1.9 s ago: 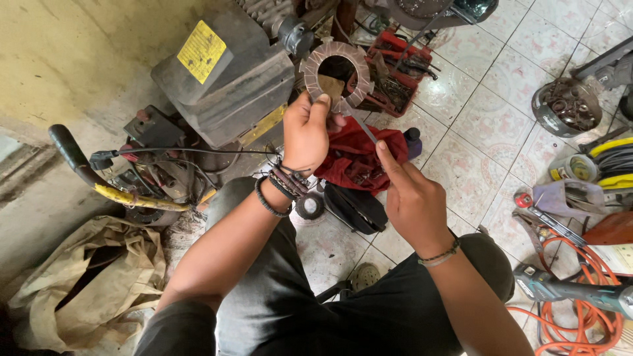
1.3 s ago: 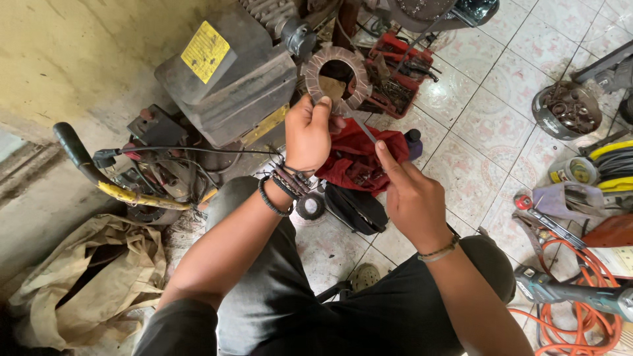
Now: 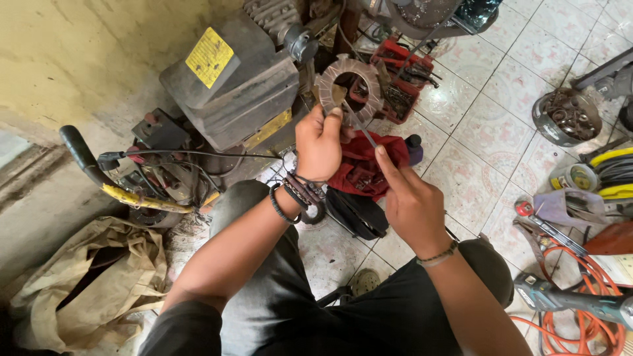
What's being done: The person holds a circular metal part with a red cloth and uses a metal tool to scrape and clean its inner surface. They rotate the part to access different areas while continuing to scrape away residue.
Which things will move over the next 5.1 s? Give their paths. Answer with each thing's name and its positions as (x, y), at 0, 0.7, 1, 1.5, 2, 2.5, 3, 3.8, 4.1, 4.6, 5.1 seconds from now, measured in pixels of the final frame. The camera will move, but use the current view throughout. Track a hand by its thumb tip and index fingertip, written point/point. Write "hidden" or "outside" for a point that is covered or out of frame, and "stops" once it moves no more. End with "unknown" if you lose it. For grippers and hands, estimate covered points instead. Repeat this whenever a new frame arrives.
ring-shaped clutch plate: (349, 91) (348, 94) (348, 90) (351, 93) (343, 88) (340, 87) (343, 88) (347, 89) (345, 88) (354, 80) (362, 86)
thin metal scraping blade: (361, 125) (362, 128) (354, 116) (359, 122) (363, 132) (362, 132) (363, 129) (360, 124) (360, 126) (408, 122) (406, 124)
right hand: (401, 183)/(378, 150) (399, 179)/(377, 147) (396, 174)/(373, 142) (397, 177)/(376, 144) (401, 183)/(378, 151) (401, 185)/(378, 151) (401, 183)/(379, 150) (401, 180)/(377, 146) (400, 183)/(377, 149) (435, 178)/(426, 151) (427, 176)/(422, 152)

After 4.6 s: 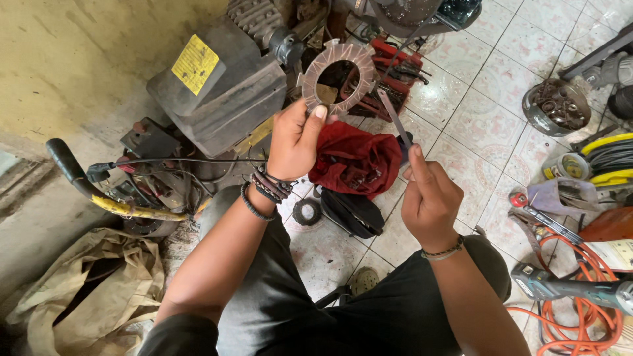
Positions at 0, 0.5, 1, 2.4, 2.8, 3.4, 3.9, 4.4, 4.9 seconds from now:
ring-shaped clutch plate: (338, 79) (346, 85) (334, 83) (330, 85) (326, 86) (325, 84) (314, 82) stops
thin metal scraping blade: (395, 119) (392, 121) (361, 122) (353, 129) (351, 129) stops
left hand: (320, 110)/(331, 116) (322, 118)/(331, 119) (319, 110)/(332, 119) (318, 108)/(330, 118) (316, 109)/(330, 119) (312, 106)/(326, 117) (303, 102)/(313, 109) stops
right hand: (424, 174)/(413, 147) (416, 172)/(409, 148) (399, 171)/(381, 143) (396, 178)/(371, 147) stops

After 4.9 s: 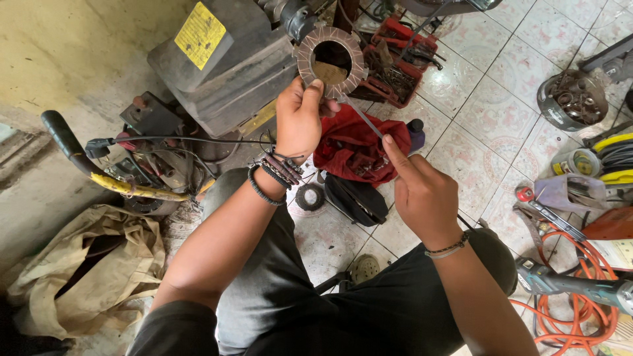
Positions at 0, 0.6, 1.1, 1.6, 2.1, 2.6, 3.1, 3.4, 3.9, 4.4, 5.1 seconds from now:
ring-shaped clutch plate: (330, 61) (332, 63) (337, 67) (336, 66) (345, 69) (355, 77) (343, 68) (343, 68) (356, 76) (340, 69) (339, 68)
thin metal scraping blade: (365, 119) (362, 117) (362, 116) (363, 116) (357, 106) (356, 99) (361, 110) (359, 107) (357, 97) (359, 109) (358, 107)
left hand: (316, 83)/(327, 91) (316, 84)/(329, 95) (322, 90)/(335, 102) (321, 86)/(333, 99) (331, 91)/(342, 104) (340, 99)/(349, 114) (330, 91)/(341, 105) (331, 90)/(343, 104) (340, 98)/(350, 113) (328, 91)/(339, 107) (328, 93)/(340, 106)
right hand: (410, 169)/(385, 138) (408, 170)/(382, 138) (407, 170)/(381, 137) (405, 170)/(380, 137) (402, 166)/(376, 129) (398, 162)/(374, 125) (404, 169)/(379, 133) (403, 168)/(379, 132) (399, 161)/(377, 124) (403, 169)/(379, 133) (400, 165)/(378, 130)

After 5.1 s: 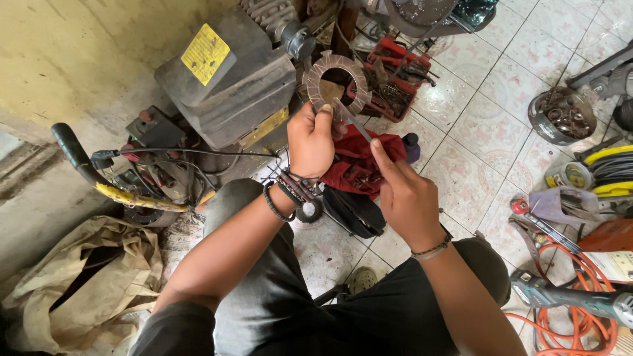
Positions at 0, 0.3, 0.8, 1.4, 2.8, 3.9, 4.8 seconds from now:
ring-shaped clutch plate: (336, 85) (340, 86) (337, 83) (339, 81) (340, 69) (341, 74) (354, 86)
thin metal scraping blade: (354, 121) (354, 121) (355, 124) (358, 125) (390, 120) (365, 123) (362, 121)
left hand: (326, 108)/(338, 120) (329, 107)/(341, 119) (325, 104)/(336, 116) (326, 103)/(338, 116) (324, 99)/(334, 106) (326, 100)/(339, 110) (339, 110)/(350, 121)
right hand: (395, 176)/(373, 142) (394, 179)/(370, 146) (397, 179)/(374, 146) (398, 179)/(374, 145) (424, 178)/(411, 150) (403, 178)/(383, 147) (403, 176)/(380, 143)

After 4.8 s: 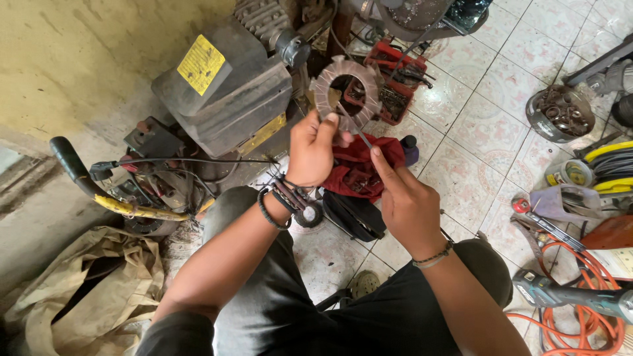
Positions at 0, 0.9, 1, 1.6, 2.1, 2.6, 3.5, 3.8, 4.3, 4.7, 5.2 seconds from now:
ring-shaped clutch plate: (346, 93) (317, 78) (317, 79) (319, 79) (319, 80) (317, 79) (317, 83) (323, 88) stops
left hand: (332, 117)/(343, 128) (304, 103)/(313, 111) (304, 104)/(314, 112) (306, 103)/(316, 112) (307, 104)/(318, 113) (303, 104)/(314, 113) (304, 105)/(317, 115) (310, 109)/(323, 119) stops

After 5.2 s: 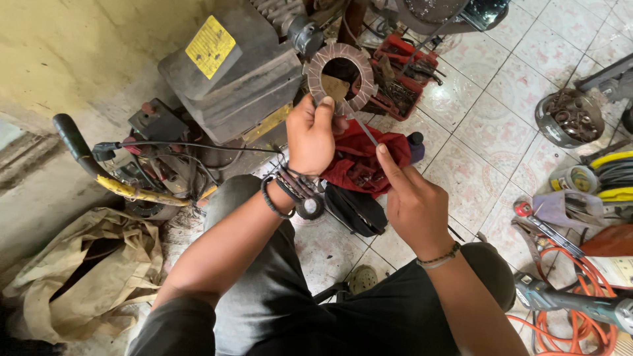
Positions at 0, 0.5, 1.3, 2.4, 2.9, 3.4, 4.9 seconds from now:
ring-shaped clutch plate: (340, 77) (346, 80) (344, 81) (344, 80) (350, 82) (348, 79) (352, 70)
thin metal scraping blade: (362, 124) (361, 121) (364, 126) (368, 132) (363, 121) (363, 120) (384, 127)
right hand: (405, 180)/(379, 147) (405, 180)/(380, 147) (406, 183)/(383, 149) (410, 188)/(384, 153) (404, 179)/(382, 145) (404, 179)/(379, 144) (420, 179)/(402, 149)

